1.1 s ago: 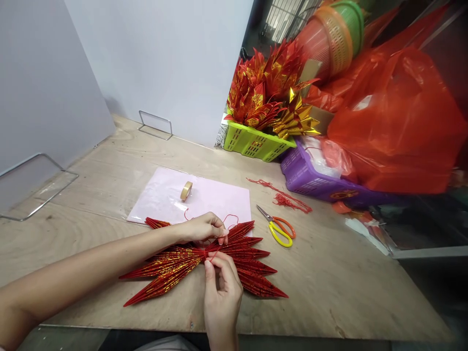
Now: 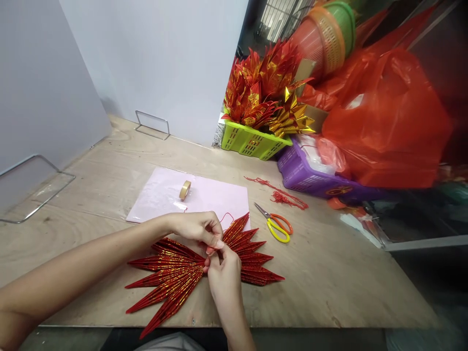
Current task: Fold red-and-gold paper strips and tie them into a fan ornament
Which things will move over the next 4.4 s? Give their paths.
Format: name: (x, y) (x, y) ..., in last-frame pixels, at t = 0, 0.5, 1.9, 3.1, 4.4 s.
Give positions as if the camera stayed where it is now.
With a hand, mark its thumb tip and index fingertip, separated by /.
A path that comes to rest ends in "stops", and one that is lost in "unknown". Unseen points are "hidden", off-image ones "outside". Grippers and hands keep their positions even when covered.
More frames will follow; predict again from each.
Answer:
red tying string: (222, 225) (227, 239) (188, 301) (194, 286) (196, 288)
left hand: (231, 251)/(209, 254) (256, 232)/(240, 236) unknown
right hand: (210, 247)/(203, 250) (205, 254)/(201, 265) (206, 254)/(205, 262) (211, 259)/(203, 262) (213, 256)/(208, 254)

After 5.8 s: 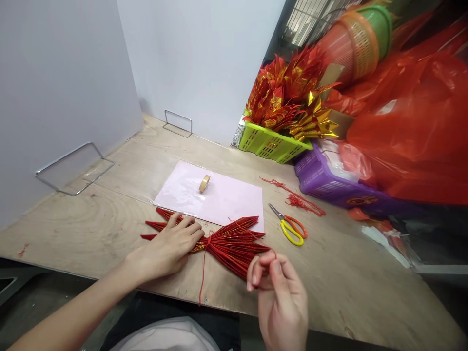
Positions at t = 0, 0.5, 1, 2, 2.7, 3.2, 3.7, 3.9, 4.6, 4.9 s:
yellow-and-orange scissors: (287, 224) (287, 224) (287, 224) (250, 262) (232, 245) (251, 264) (313, 247) (312, 246) (309, 245) (309, 245)
red tying string: (203, 273) (208, 271) (201, 279) (203, 258) (206, 259) (233, 318) (288, 207) (279, 191) (274, 189) (274, 189)
left hand: (182, 245)/(201, 245) (212, 337)/(222, 347) (183, 314)/(180, 319) (205, 259)/(201, 280) (209, 260)/(201, 281) (225, 316)/(212, 329) (309, 162)/(316, 149) (268, 168)/(269, 164) (187, 253)/(193, 224) (181, 248)/(193, 227)

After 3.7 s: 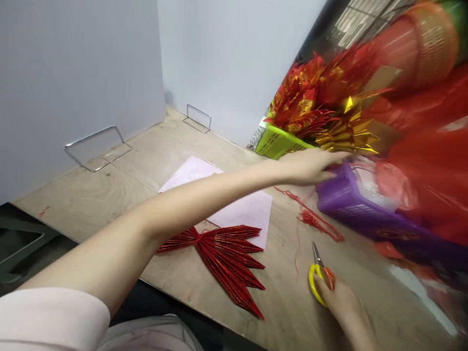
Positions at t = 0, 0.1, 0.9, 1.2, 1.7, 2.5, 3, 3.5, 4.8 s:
red-and-gold pleated paper fan: (198, 239) (198, 239) (199, 239) (196, 240) (183, 243) (179, 252) (181, 250) (184, 245) (193, 244)
red tying string: (298, 222) (290, 203) stops
left hand: (332, 175)/(344, 162) (281, 175)/(284, 171) (180, 247)/(191, 219) (175, 241)/(190, 222) (168, 243)/(186, 230) (174, 246)/(183, 242) (175, 244)/(184, 233) (183, 236)/(190, 229) (190, 258)/(199, 230)
right hand: (315, 271)/(321, 285) (318, 275)/(323, 286) (197, 246)/(207, 222) (195, 245)/(203, 230) (209, 238)/(207, 246) (177, 260)/(182, 254) (185, 254)/(192, 255) (185, 251)/(190, 245) (192, 260)/(201, 235)

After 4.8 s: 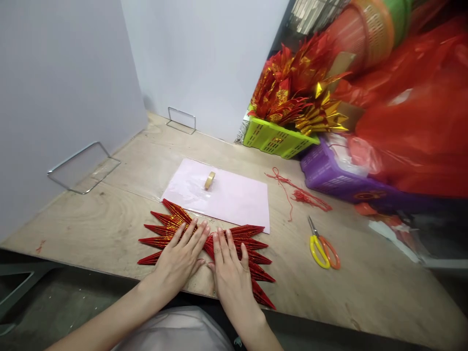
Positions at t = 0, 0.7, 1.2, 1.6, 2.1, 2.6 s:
left hand: (209, 257)/(212, 229) (208, 252)/(208, 223) (187, 248)/(180, 214) (186, 247)/(178, 212) (210, 260)/(213, 232) (179, 214)/(170, 213)
right hand: (211, 259)/(215, 234) (207, 262)/(214, 234) (204, 268)/(215, 233) (207, 260)/(217, 232) (220, 260)/(218, 238) (187, 222)/(190, 223)

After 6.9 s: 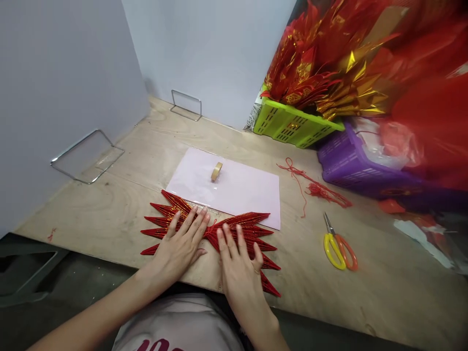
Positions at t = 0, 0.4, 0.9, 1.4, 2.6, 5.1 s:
red-and-gold pleated paper fan: (209, 233) (209, 233) (214, 235) (222, 238) (230, 230) (259, 252)
left hand: (207, 243)/(210, 217) (197, 261)/(205, 262) (208, 252)/(216, 236) (221, 237)/(217, 236) (227, 236)/(238, 225) (193, 253)/(199, 232)
right hand: (228, 256)/(222, 229) (263, 272)/(277, 250) (256, 269)/(270, 244) (265, 272)/(288, 255) (317, 265)/(277, 250) (249, 294)/(238, 291)

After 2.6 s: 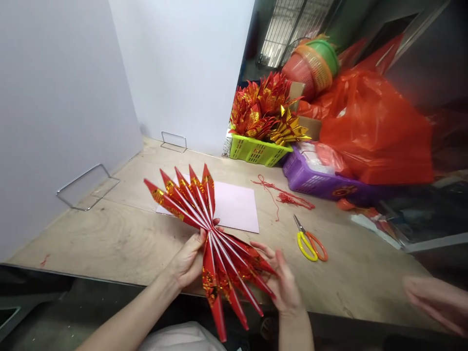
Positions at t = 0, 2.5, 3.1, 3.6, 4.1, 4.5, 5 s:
red-and-gold pleated paper fan: (212, 230) (233, 240) (234, 241) (235, 241) (248, 230) stops
left hand: (207, 230)/(218, 224) (183, 254)/(187, 236) (212, 257)/(220, 242) (188, 259)/(191, 237) (187, 256)/(190, 233) (181, 253)/(180, 247) (186, 254)/(196, 252)
right hand: (278, 246)/(252, 244) (233, 285)/(226, 291) (218, 307)/(211, 314) (213, 302)/(206, 309) (214, 300)/(207, 304) stops

